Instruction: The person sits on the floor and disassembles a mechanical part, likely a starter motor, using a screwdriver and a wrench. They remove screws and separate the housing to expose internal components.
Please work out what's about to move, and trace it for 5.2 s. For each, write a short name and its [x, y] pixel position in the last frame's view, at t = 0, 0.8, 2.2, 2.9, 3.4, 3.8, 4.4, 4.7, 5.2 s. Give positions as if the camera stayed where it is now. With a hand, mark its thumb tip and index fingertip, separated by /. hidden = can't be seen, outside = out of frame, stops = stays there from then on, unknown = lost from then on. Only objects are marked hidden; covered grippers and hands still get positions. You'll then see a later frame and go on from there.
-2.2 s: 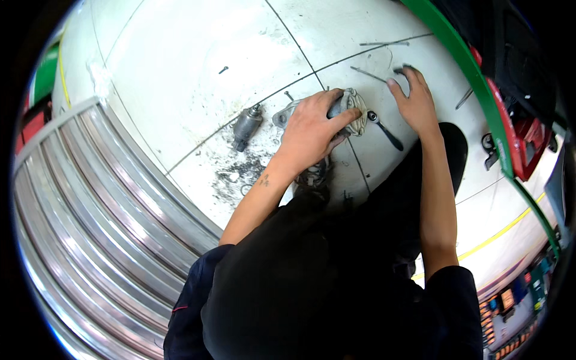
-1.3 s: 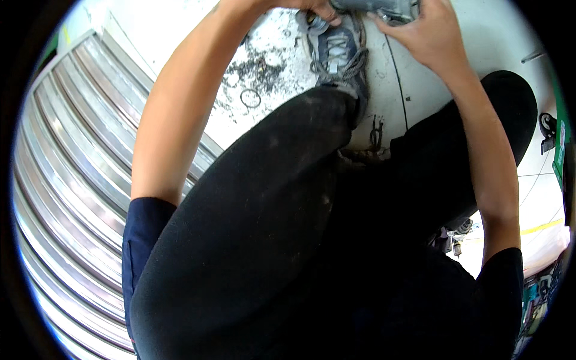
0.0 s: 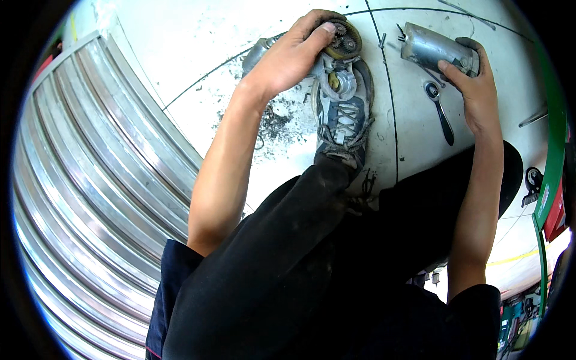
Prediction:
aluminium starter gear housing: [338, 58] [341, 59] [319, 59] [324, 69] [333, 65] [388, 100] [385, 148] [378, 144] [354, 133]
small black rubber plug: hidden hidden hidden hidden hidden [385, 95] [387, 144] [381, 140] [358, 131]
left hand: [330, 28]/[334, 20] [316, 34]/[320, 20] [315, 54]/[291, 41] [328, 91]/[322, 54] [339, 104]/[317, 30] [388, 140]/[371, 65] [365, 186]/[376, 125] [352, 174]/[353, 115] [330, 165]/[331, 111]
right hand: [439, 64]/[454, 42] [432, 69]/[449, 34] [524, 55]/[525, 52] [434, 125]/[455, 118] [496, 119]/[509, 100] [350, 164]/[369, 97] [385, 157]/[381, 141] [390, 156]/[386, 138] [381, 147]/[375, 120]

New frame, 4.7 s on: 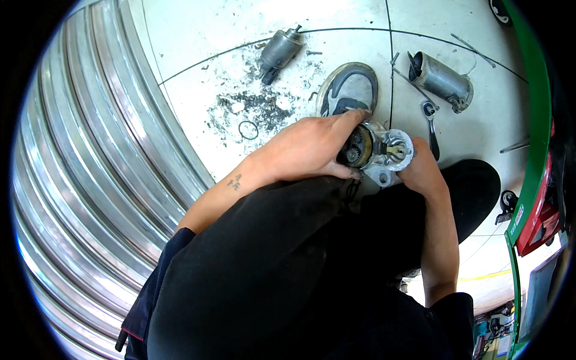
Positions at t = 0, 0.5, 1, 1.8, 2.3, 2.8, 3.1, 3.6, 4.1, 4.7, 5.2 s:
aluminium starter gear housing: [375, 149] [355, 136] [342, 145] [344, 111] [363, 75] [351, 64] [352, 61] [363, 72] [391, 79] [348, 84] [387, 97]
long screwdriver with dark green handle: [518, 146] [518, 146] [518, 146] [518, 146] [518, 146] [518, 146] [518, 146] [518, 146] [518, 146] [520, 133] [465, 254]
small black rubber plug: [379, 147] [358, 135] hidden hidden hidden hidden hidden hidden hidden hidden hidden
left hand: [349, 174]/[359, 120] [331, 162]/[341, 112] [308, 167]/[335, 133] [318, 135]/[325, 93] [356, 102]/[351, 56] [327, 85]/[342, 48] [327, 81]/[341, 46] [341, 89]/[350, 56] [367, 94]/[386, 52] [336, 112]/[332, 63] [363, 116]/[378, 72]
right hand: [383, 163]/[381, 146] [375, 154]/[373, 128] [456, 138]/[464, 127] [439, 140]/[450, 126] [463, 179]/[469, 170] [412, 226]/[424, 240] [386, 220]/[413, 231] [388, 226]/[419, 233] [513, 159]/[522, 148] [511, 132]/[511, 119] [474, 250]/[460, 234]

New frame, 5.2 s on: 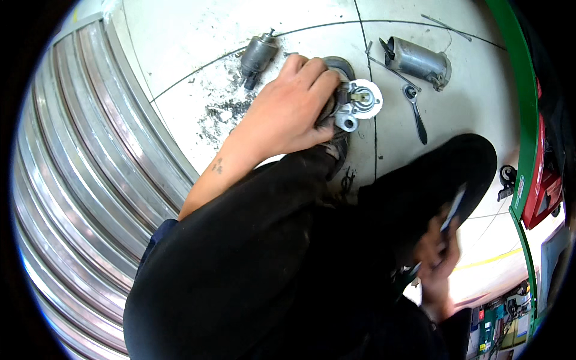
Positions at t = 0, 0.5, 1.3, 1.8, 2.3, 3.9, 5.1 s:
aluminium starter gear housing: [347, 101] [345, 106] [342, 108] [347, 109] [349, 110] [336, 105] [348, 110]
long screwdriver with dark green handle: [443, 227] [373, 232] [408, 160] [414, 153] [417, 152] [502, 99] [465, 76]
small black rubber plug: hidden hidden [342, 113] [348, 113] [349, 115] [327, 111] [365, 137]
left hand: [329, 121]/[334, 81] [340, 122]/[342, 88] [342, 124]/[334, 101] [341, 117]/[342, 104] [341, 124]/[343, 108] [333, 131]/[324, 100] [345, 148]/[348, 106]
right hand: [459, 224]/[440, 210] [381, 283]/[389, 238] [442, 217]/[422, 169] [444, 196]/[425, 159] [442, 184]/[424, 149] [497, 113]/[508, 105] [359, 150]/[372, 124]

